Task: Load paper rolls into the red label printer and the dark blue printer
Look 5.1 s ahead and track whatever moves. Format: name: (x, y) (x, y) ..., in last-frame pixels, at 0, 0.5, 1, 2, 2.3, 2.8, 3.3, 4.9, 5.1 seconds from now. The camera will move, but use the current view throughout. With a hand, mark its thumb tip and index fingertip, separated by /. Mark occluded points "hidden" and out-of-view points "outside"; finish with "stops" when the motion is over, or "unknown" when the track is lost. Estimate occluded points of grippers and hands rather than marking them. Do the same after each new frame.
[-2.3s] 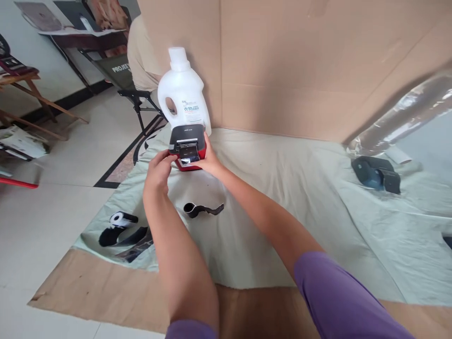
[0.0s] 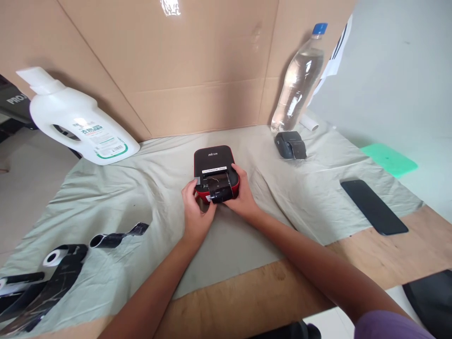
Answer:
black paper roll with white end: (219, 186) (220, 183) (219, 185) (219, 181) (218, 179) (218, 179) (219, 176) (108, 205) (108, 205)
thin black paper roll: (105, 241) (105, 241) (105, 241) (105, 241) (105, 241) (105, 241) (105, 241) (107, 221) (167, 169)
left hand: (215, 199)/(198, 180) (210, 198)/(202, 179) (192, 182)/(197, 183) stops
right hand: (217, 198)/(232, 163) (217, 198)/(232, 164) (218, 197)/(232, 163) (219, 196)/(233, 161) (225, 194)/(231, 163) (222, 160)/(212, 160) (218, 170)/(211, 168) (114, 220)/(112, 213) (169, 170)/(178, 161)

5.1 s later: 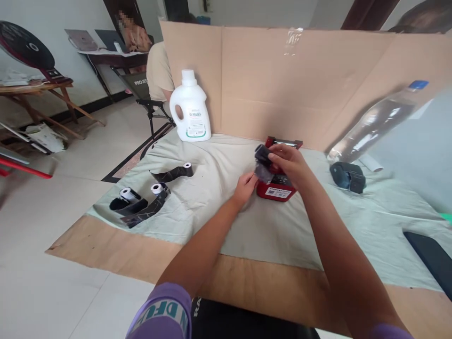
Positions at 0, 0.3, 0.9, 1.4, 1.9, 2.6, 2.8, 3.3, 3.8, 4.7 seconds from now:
red label printer with black lid: (278, 179) (279, 176) (275, 177) (277, 175) (276, 178) (276, 177) (275, 178) (276, 178) (278, 178) (194, 144)
thin black paper roll: (264, 155) (277, 166) (279, 171) (282, 173) hidden hidden hidden hidden hidden hidden
left hand: (256, 172)/(264, 175) (264, 179)/(266, 165) (273, 190)/(278, 180) (274, 191)/(281, 180) (274, 191)/(279, 181) (260, 177)/(266, 168) (264, 179)/(266, 169) (261, 178)/(265, 170) (277, 192)/(264, 163) (193, 154)/(185, 135)
right hand: (265, 157)/(266, 154) (280, 164)/(278, 162) (281, 164)/(278, 164) (300, 143)/(298, 139) (296, 172)/(293, 156) (295, 175)/(291, 161) stops

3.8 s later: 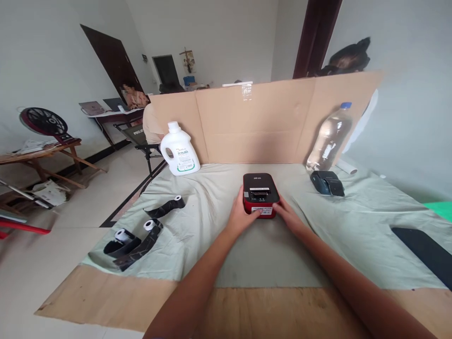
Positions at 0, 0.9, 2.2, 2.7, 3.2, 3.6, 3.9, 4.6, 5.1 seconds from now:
red label printer with black lid: (260, 195) (183, 176) stops
small dark blue printer: (326, 183) (326, 183) (326, 183) (321, 181) (280, 190) (256, 192) stops
black paper roll with white end: (335, 186) (335, 186) (335, 186) hidden hidden hidden (259, 200) stops
left hand: (259, 208)/(243, 184) (182, 186)/(174, 171) (192, 202)/(183, 192) (277, 231)/(279, 219) (278, 231)/(279, 218) (276, 231)/(277, 223) (277, 234)/(280, 229) (248, 194)/(249, 196) (247, 193)/(247, 198)

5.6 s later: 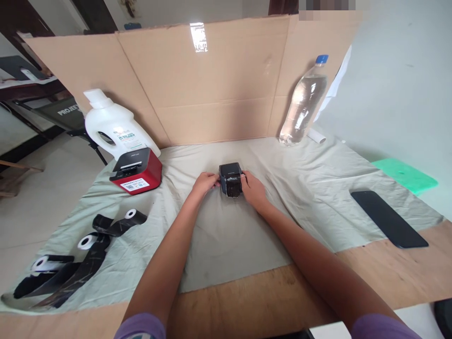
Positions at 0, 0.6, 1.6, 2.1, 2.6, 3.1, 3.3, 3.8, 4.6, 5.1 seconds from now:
black paper roll with white end: (233, 185) (233, 185) (233, 183) (232, 178) (231, 179) (233, 166) (232, 166) (234, 170) (165, 202) (114, 238)
left hand: (219, 177)/(220, 181) (220, 178)/(218, 181) (220, 166)/(222, 170) (224, 164)/(225, 161) (228, 170)/(230, 168) (228, 175)/(232, 170) (227, 173)/(230, 170) (229, 172)/(234, 167) (173, 202)/(165, 195) (126, 231)/(108, 222)

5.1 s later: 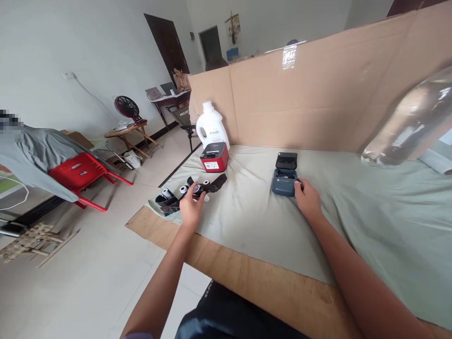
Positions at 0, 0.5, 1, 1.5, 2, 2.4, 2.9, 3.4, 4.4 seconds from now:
black paper roll with white end: (208, 186) (208, 186) (202, 172) (254, 160) (285, 173) (286, 177) (283, 179) (284, 178) (285, 188)
left hand: (203, 191)/(196, 182) (203, 195)/(198, 186) (203, 178)/(206, 170) (256, 154)/(253, 158) (288, 167)/(284, 165) (281, 170)/(283, 169) (281, 193)/(276, 183) (283, 197)/(281, 207) (281, 204)/(280, 214)
right hand: (297, 181)/(295, 179) (296, 181)/(295, 179) (297, 181)/(295, 179) (297, 181)/(295, 179) (297, 182)/(294, 180) (297, 182)/(294, 180) (291, 184)/(295, 179) (301, 179)/(297, 178) (284, 177)/(284, 169)

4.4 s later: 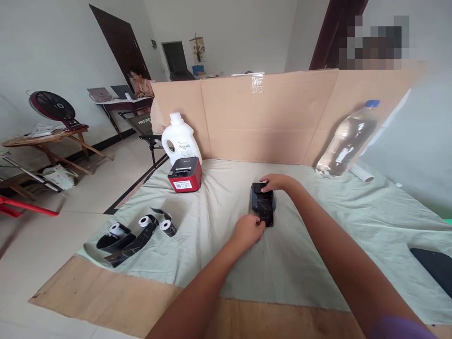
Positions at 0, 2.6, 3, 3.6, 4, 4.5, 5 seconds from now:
red label printer with black lid: (185, 174) (186, 173) (207, 170) (264, 193) stops
small dark blue printer: (262, 201) (335, 189) stops
black paper roll with white end: (264, 204) (344, 194) stops
left hand: (264, 224)/(264, 235) (173, 170)/(175, 174) (194, 171)/(198, 166) (249, 197)/(247, 184) (249, 198)/(246, 185) (248, 198)/(246, 186) (252, 202)/(247, 188)
right hand: (262, 193)/(260, 184) (183, 186)/(200, 167) (204, 188)/(227, 165) (263, 211)/(283, 186) stops

